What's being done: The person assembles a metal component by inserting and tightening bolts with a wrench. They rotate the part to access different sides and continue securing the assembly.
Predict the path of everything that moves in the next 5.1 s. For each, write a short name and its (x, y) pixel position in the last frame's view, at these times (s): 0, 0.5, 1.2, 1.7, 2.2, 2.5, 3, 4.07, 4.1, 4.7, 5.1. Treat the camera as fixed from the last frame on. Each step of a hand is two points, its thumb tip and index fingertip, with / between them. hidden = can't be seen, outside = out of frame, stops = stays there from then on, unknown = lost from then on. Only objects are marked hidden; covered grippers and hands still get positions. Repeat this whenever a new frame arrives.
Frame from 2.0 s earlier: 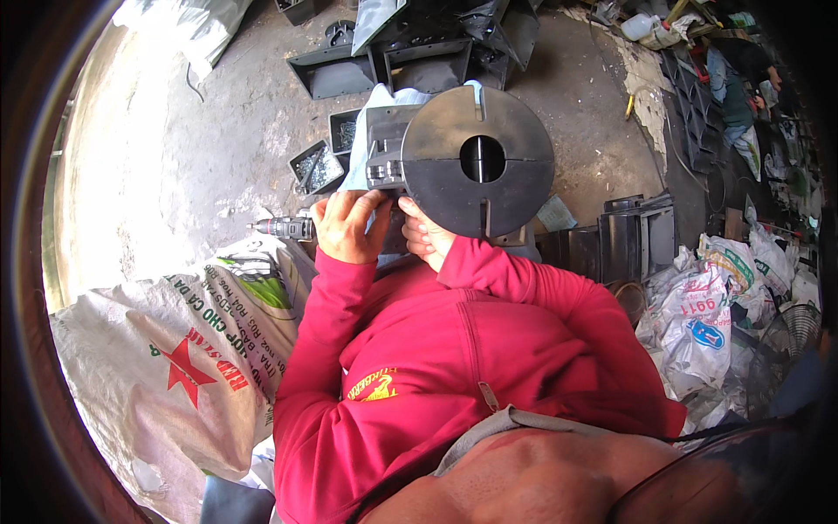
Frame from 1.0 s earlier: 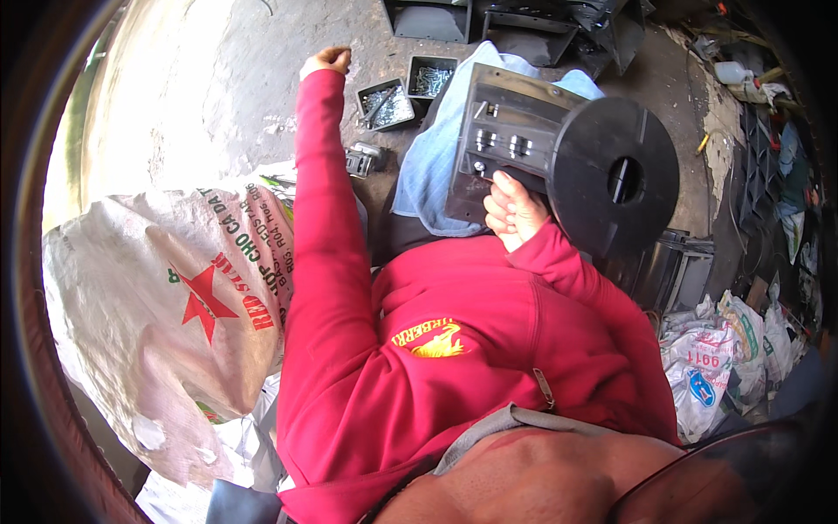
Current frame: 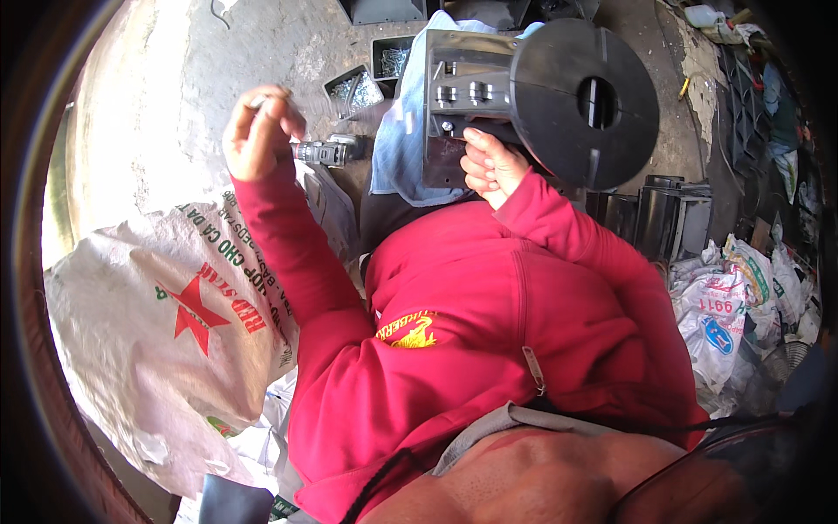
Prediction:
black metal stand with round slotted disc: (543, 105) (543, 95) (540, 93) (539, 95) (536, 94) (535, 95) (536, 97) (533, 102) (533, 102) (535, 102) (524, 96)
silver combination wrench: (266, 105) (433, 190) (468, 169) (434, 185) (457, 170) (419, 186) (467, 173) (467, 180) (467, 180) (411, 168) (366, 123)
left hand: (282, 99)/(291, 88) (444, 197)/(456, 211) (470, 163)/(485, 181) (439, 183)/(446, 203) (449, 162)/(462, 178) (425, 175)/(430, 197) (461, 158)/(480, 175) (458, 156)/(478, 175) (457, 155)/(478, 174) (425, 150)/(427, 168) (402, 124)/(392, 131)
right hand: (472, 129)/(492, 156) (465, 128)/(481, 150) (469, 129)/(475, 159) (464, 129)/(478, 150) (463, 130)/(470, 153) (461, 131)/(468, 146) (466, 128)/(451, 156) (467, 137)/(448, 163) (468, 138)/(449, 163) (463, 136)/(459, 147) (455, 122)/(459, 142)

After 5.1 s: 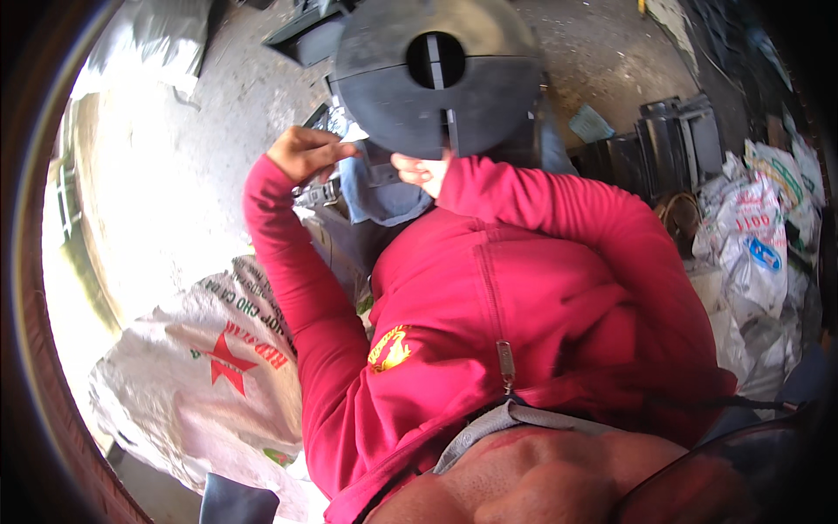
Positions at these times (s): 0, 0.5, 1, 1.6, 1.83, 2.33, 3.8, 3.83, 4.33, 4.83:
black metal stand with round slotted disc: (436, 81) (438, 81) (470, 79) (470, 79) (470, 79) (470, 79) (480, 80) (481, 80) (496, 75) (497, 76)
silver combination wrench: (318, 164) (398, 195) (486, 189) (474, 167) (477, 164) (454, 226) (507, 141) (507, 143) (523, 147) (526, 147)
left hand: (348, 152)/(346, 161) (429, 192)/(438, 176) (493, 188)/(506, 164) (479, 165)/(496, 140) (487, 163)/(497, 144) (456, 232)/(467, 223) (508, 125)/(524, 108) (507, 127)/(523, 109) (521, 122)/(535, 111) (524, 124)/(533, 109)
right hand: (395, 131)/(406, 148) (493, 134)/(447, 146) (511, 136)/(470, 142) (511, 154)/(486, 149) (509, 147)/(488, 148) (522, 119)/(512, 124) (528, 119)/(527, 135) (526, 120)/(527, 136) (528, 118)/(521, 131) (527, 116)/(518, 128)

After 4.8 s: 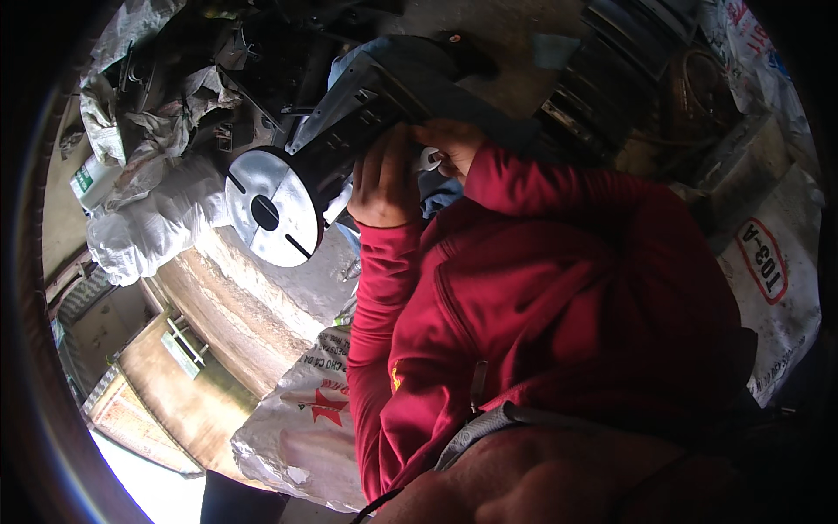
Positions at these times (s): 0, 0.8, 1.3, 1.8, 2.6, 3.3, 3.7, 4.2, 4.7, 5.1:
right hand: (417, 131)/(423, 143) (415, 131)/(423, 142) (417, 129)/(423, 142) (418, 127)/(427, 141) (423, 127)/(433, 140) stops

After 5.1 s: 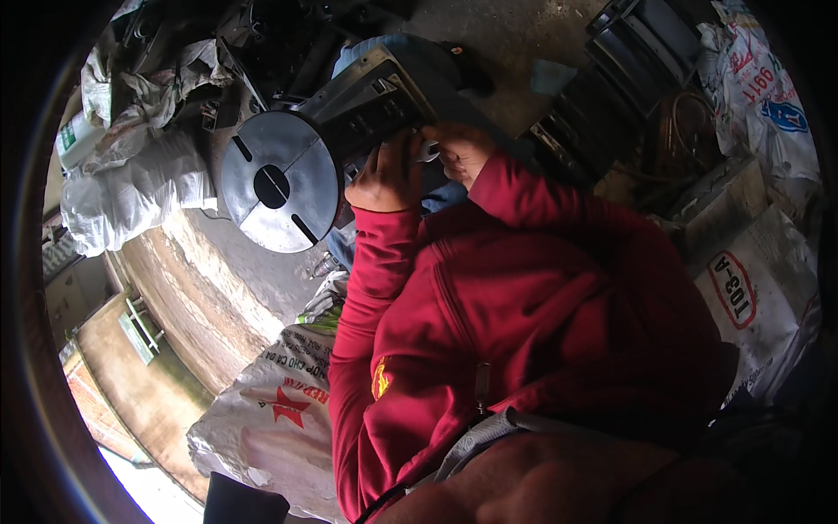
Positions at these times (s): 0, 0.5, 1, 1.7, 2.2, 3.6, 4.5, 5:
silver combination wrench: (424, 155) (430, 153) (425, 153) (432, 189) (446, 183) (459, 171) (428, 190) (462, 164)
left hand: (412, 149)/(403, 129) (420, 147)/(416, 125) (422, 145)/(414, 126) (434, 192)/(449, 201) (453, 187)/(465, 197) (457, 166)/(475, 179) (433, 186)/(437, 206) (457, 153)/(477, 172)

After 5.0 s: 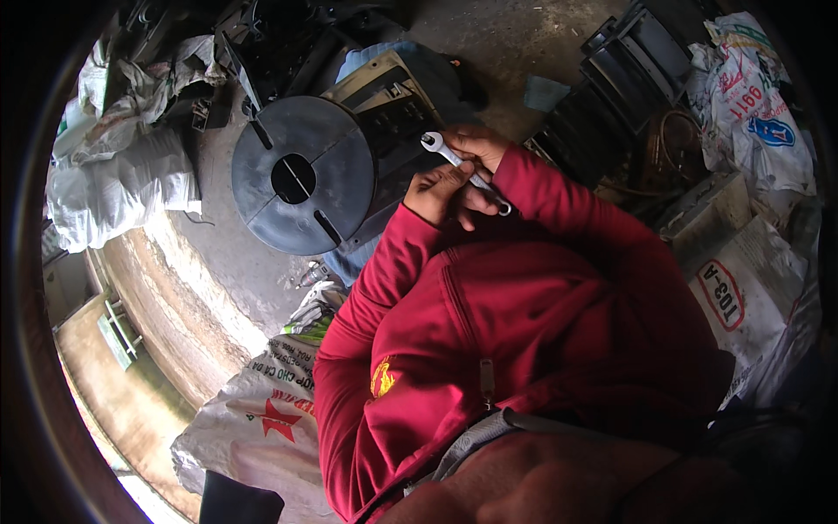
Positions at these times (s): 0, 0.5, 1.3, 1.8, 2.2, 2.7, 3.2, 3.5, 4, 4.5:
silver combination wrench: (466, 173) (434, 196) (447, 183) (453, 191) (474, 167) (463, 172) (449, 183) (468, 164) (438, 193) (474, 167)
left hand: (463, 162)/(480, 181) (438, 186)/(442, 211) (443, 166)/(457, 192) (452, 178)/(465, 200) (469, 153)/(490, 176) (454, 156)/(471, 168) (447, 169)/(463, 183) (449, 148)/(478, 165) (434, 166)/(447, 194) (459, 149)/(483, 168)

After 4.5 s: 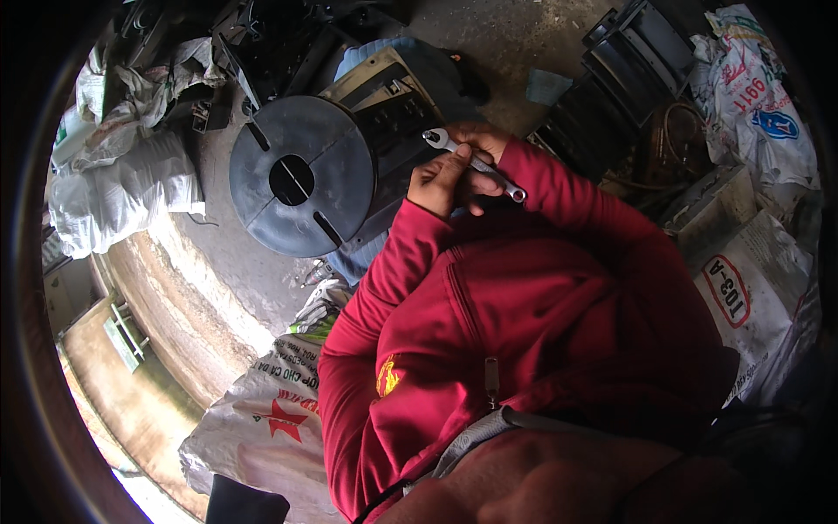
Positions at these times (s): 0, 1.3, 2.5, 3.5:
silver combination wrench: (475, 164) (476, 159) (438, 184) (240, 230)
left hand: (460, 146)/(485, 165) (452, 143)/(480, 159) (430, 158)/(447, 175) (235, 214)/(245, 203)

